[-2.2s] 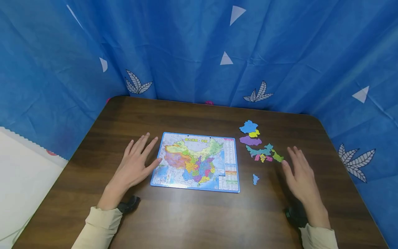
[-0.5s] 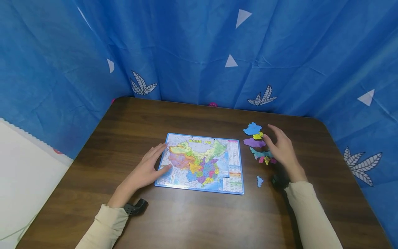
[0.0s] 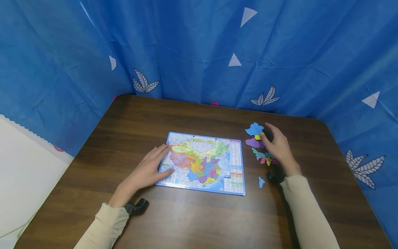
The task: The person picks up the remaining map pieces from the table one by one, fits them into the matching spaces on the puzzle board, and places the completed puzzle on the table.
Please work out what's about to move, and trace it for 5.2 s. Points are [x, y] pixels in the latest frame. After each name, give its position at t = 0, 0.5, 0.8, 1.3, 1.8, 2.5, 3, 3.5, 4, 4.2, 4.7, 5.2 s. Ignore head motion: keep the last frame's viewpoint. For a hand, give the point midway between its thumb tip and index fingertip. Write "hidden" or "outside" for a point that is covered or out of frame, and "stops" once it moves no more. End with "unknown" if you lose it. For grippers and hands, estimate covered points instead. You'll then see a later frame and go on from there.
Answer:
large blue map puzzle piece: [254, 129] [254, 129] [254, 129] [253, 129] [252, 130] [252, 131] [254, 130] [255, 128] [253, 126] [252, 126] [248, 125] [244, 125]
right hand: [265, 129] [262, 129] [260, 130] [258, 131] [259, 132] [259, 133] [261, 132] [263, 130] [261, 129] [260, 129] [256, 127] [251, 127]

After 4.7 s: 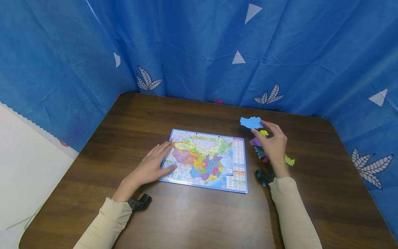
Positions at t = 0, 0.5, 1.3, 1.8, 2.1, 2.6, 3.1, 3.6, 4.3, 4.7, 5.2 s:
large blue map puzzle piece: [251, 122] [247, 122] [243, 121] [238, 121] [234, 122] [230, 124] [224, 125] [217, 126] [213, 127] [210, 127] [206, 129]
right hand: [259, 125] [254, 125] [249, 124] [244, 124] [241, 125] [237, 127] [231, 129] [224, 130] [219, 131] [216, 131] [212, 132]

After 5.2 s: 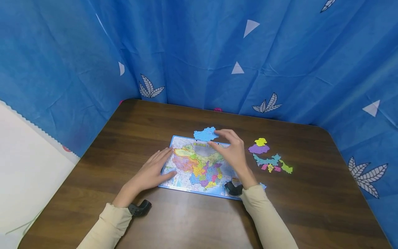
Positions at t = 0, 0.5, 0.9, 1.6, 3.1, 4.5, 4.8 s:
large blue map puzzle piece: [206, 135] [199, 138] [194, 140] [188, 144] [186, 150] stops
right hand: [212, 138] [204, 140] [199, 142] [192, 147] [189, 153] stops

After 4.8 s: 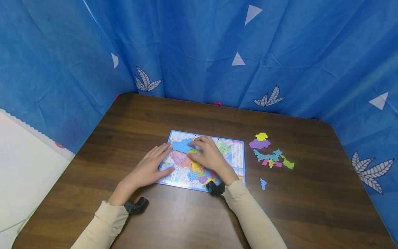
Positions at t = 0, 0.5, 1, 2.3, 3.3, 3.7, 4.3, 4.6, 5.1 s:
right hand: [187, 151] [186, 151] [186, 152] [186, 152] [188, 149] [193, 145] [205, 138] [211, 135] [222, 131]

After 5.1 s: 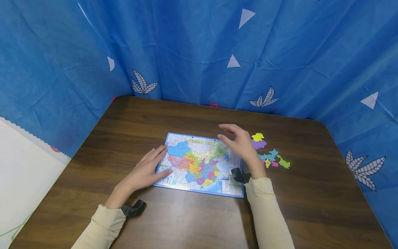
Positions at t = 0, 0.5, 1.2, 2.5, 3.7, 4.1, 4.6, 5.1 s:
purple map puzzle piece: [258, 145] [258, 145] [258, 145] [258, 145] [249, 142] [250, 139] [248, 143] [248, 143]
right hand: [219, 132] [230, 129] [246, 125] [258, 135] [260, 139] [264, 139] stops

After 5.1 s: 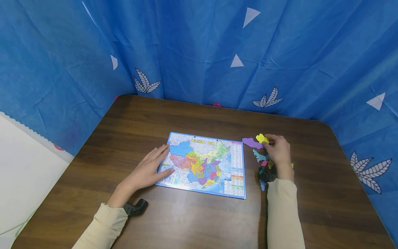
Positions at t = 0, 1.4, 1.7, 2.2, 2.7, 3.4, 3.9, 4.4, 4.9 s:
yellow map puzzle piece: [262, 138] [258, 133] [255, 132] [250, 129] [246, 128] [236, 128] [228, 129] [220, 132] [212, 136]
right hand: [267, 140] [263, 135] [260, 134] [256, 132] [252, 130] [242, 130] [233, 132] [224, 136] [216, 139]

